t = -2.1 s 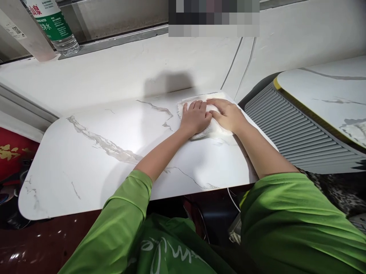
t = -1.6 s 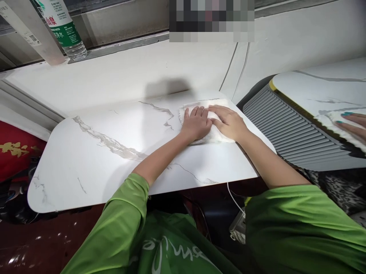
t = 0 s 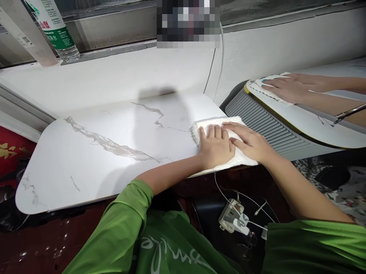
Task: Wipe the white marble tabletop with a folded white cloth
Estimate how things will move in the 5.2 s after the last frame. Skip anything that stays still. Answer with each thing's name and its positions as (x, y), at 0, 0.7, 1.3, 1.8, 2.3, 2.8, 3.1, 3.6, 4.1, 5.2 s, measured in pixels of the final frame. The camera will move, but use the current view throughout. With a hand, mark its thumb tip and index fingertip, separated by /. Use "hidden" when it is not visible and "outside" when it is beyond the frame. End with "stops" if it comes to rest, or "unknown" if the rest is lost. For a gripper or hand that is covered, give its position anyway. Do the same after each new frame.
folded white cloth: (224, 143) (206, 124) (194, 111) (189, 105) (189, 105) (186, 127) (185, 151) (177, 138) (171, 113) (167, 115)
left hand: (231, 140)/(223, 129) (207, 121)/(207, 114) (195, 107)/(195, 101) (192, 101)/(190, 96) (190, 102)/(190, 96) (188, 124)/(187, 116) (189, 149)/(187, 136) (177, 131)/(177, 124) (170, 107)/(171, 103) (166, 110)/(166, 104)
right hand: (229, 139)/(220, 130) (210, 120)/(204, 112) (198, 106)/(192, 100) (194, 100)/(190, 95) (193, 101)/(189, 95) (189, 124)/(187, 115) (190, 147)/(186, 135) (182, 133)/(178, 126) (174, 108)/(169, 103) (169, 111)/(165, 105)

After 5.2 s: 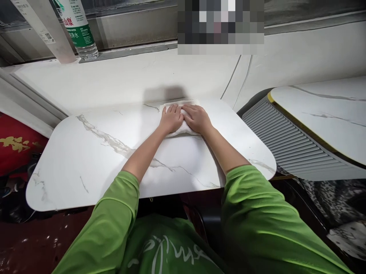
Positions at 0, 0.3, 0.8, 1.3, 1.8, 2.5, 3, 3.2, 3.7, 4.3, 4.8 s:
folded white cloth: (181, 119) (178, 136) (176, 163) (169, 126) (166, 113) (164, 124) (156, 168) (152, 178) (146, 149) (144, 117) (142, 134)
left hand: (181, 114)/(180, 107) (178, 132)/(178, 123) (176, 159)/(175, 145) (167, 121)/(168, 115) (164, 108)/(166, 104) (162, 121)/(163, 113) (155, 166)/(157, 151) (152, 176)/(154, 159) (143, 147)/(146, 136) (139, 114)/(143, 108) (139, 132)/(141, 123)
right hand: (184, 115)/(179, 108) (182, 132)/(176, 124) (180, 159)/(173, 146) (173, 122)/(166, 117) (169, 108)/(164, 104) (165, 122)/(163, 113) (158, 168)/(153, 153) (155, 177)/(150, 161) (147, 148)/(144, 136) (144, 114)/(141, 108) (144, 132)/(141, 123)

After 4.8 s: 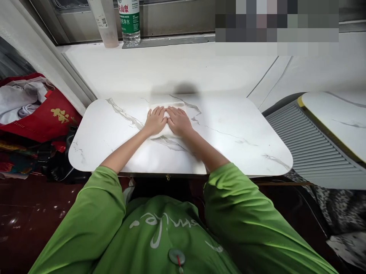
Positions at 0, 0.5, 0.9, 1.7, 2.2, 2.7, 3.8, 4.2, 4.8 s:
folded white cloth: (166, 120) (159, 151) (153, 143) (151, 106) (140, 130) (130, 148) (125, 115) (104, 141) (96, 137)
left hand: (165, 118)/(167, 110) (158, 149)/(159, 138) (150, 139)/(153, 130) (147, 102)/(151, 97) (137, 127)/(140, 119) (126, 145)/(129, 135) (122, 113)/(125, 106) (102, 140)/(105, 130) (94, 134)/(98, 126)
right hand: (169, 118)/(166, 110) (161, 151)/(159, 138) (153, 142)/(152, 130) (151, 103)/(150, 97) (140, 128)/(140, 119) (129, 147)/(128, 135) (125, 113)/(125, 106) (103, 142)/(105, 129) (95, 136)/(97, 125)

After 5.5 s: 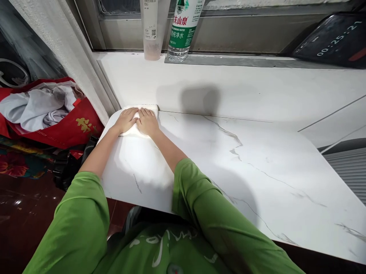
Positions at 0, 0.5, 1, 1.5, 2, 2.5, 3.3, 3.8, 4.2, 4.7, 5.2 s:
folded white cloth: (137, 121) (153, 154) (164, 175) (170, 128) (177, 137) (194, 181) (193, 125) (201, 149) (221, 189) (216, 154) (214, 129)
left hand: (136, 118)/(139, 111) (152, 155)/(152, 142) (163, 172)/(165, 156) (168, 125)/(170, 117) (176, 135)/(177, 126) (195, 180)/(195, 165) (192, 122)/(194, 114) (202, 146)/(202, 134) (226, 190)/(222, 170) (219, 151)/(218, 138) (214, 127)/(216, 118)
right hand: (139, 119)/(139, 110) (155, 155)/(152, 142) (166, 174)/(162, 157) (173, 126)/(169, 117) (180, 136)/(176, 126) (198, 181)/(190, 166) (198, 122)/(190, 118) (207, 146)/(200, 135) (229, 188)/(216, 169) (224, 151)/(213, 140) (219, 127)/(211, 119)

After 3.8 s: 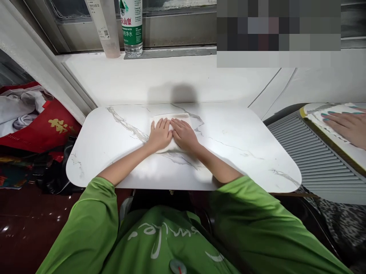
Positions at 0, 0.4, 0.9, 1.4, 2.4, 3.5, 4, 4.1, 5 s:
folded white cloth: (170, 133) (187, 162) (183, 135) (181, 116) (203, 147) (219, 145) (249, 158) (246, 153) (225, 113)
left hand: (170, 130)/(169, 121) (190, 162)/(186, 147) (183, 132)/(183, 122) (178, 113)/(180, 106) (208, 147)/(206, 135) (225, 146)/(221, 134) (256, 160)/(251, 145) (254, 153)/(249, 140) (229, 109)/(228, 103)
right hand: (173, 129)/(168, 122) (192, 160)/(181, 147) (187, 132)/(180, 124) (183, 113)/(177, 107) (211, 146)/(203, 134) (227, 144)/(220, 133) (257, 158)/(246, 144) (256, 152)/(244, 139) (232, 109)/(225, 103)

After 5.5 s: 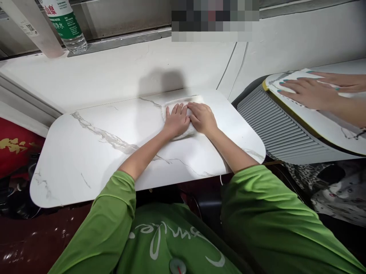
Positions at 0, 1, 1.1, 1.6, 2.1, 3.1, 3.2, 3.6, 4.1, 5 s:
folded white cloth: (185, 118) (166, 122) (163, 114) (161, 107) (156, 143) (136, 123) (135, 118) (133, 114) (130, 151) (115, 123)
left hand: (186, 116)/(186, 107) (164, 121)/(166, 112) (162, 112)/(164, 105) (159, 105)/(160, 98) (156, 142)/(157, 130) (133, 120)/(136, 113) (131, 114)/(135, 108) (129, 112)/(132, 105) (127, 151)/(129, 139) (111, 119)/(115, 111)
right hand: (190, 115)/(184, 106) (168, 120)/(164, 112) (167, 112)/(162, 105) (165, 104)/(160, 98) (160, 141)/(158, 129) (137, 122)/(134, 115) (135, 116)/(133, 110) (135, 113)/(132, 105) (130, 152)/(129, 138) (114, 120)/(113, 114)

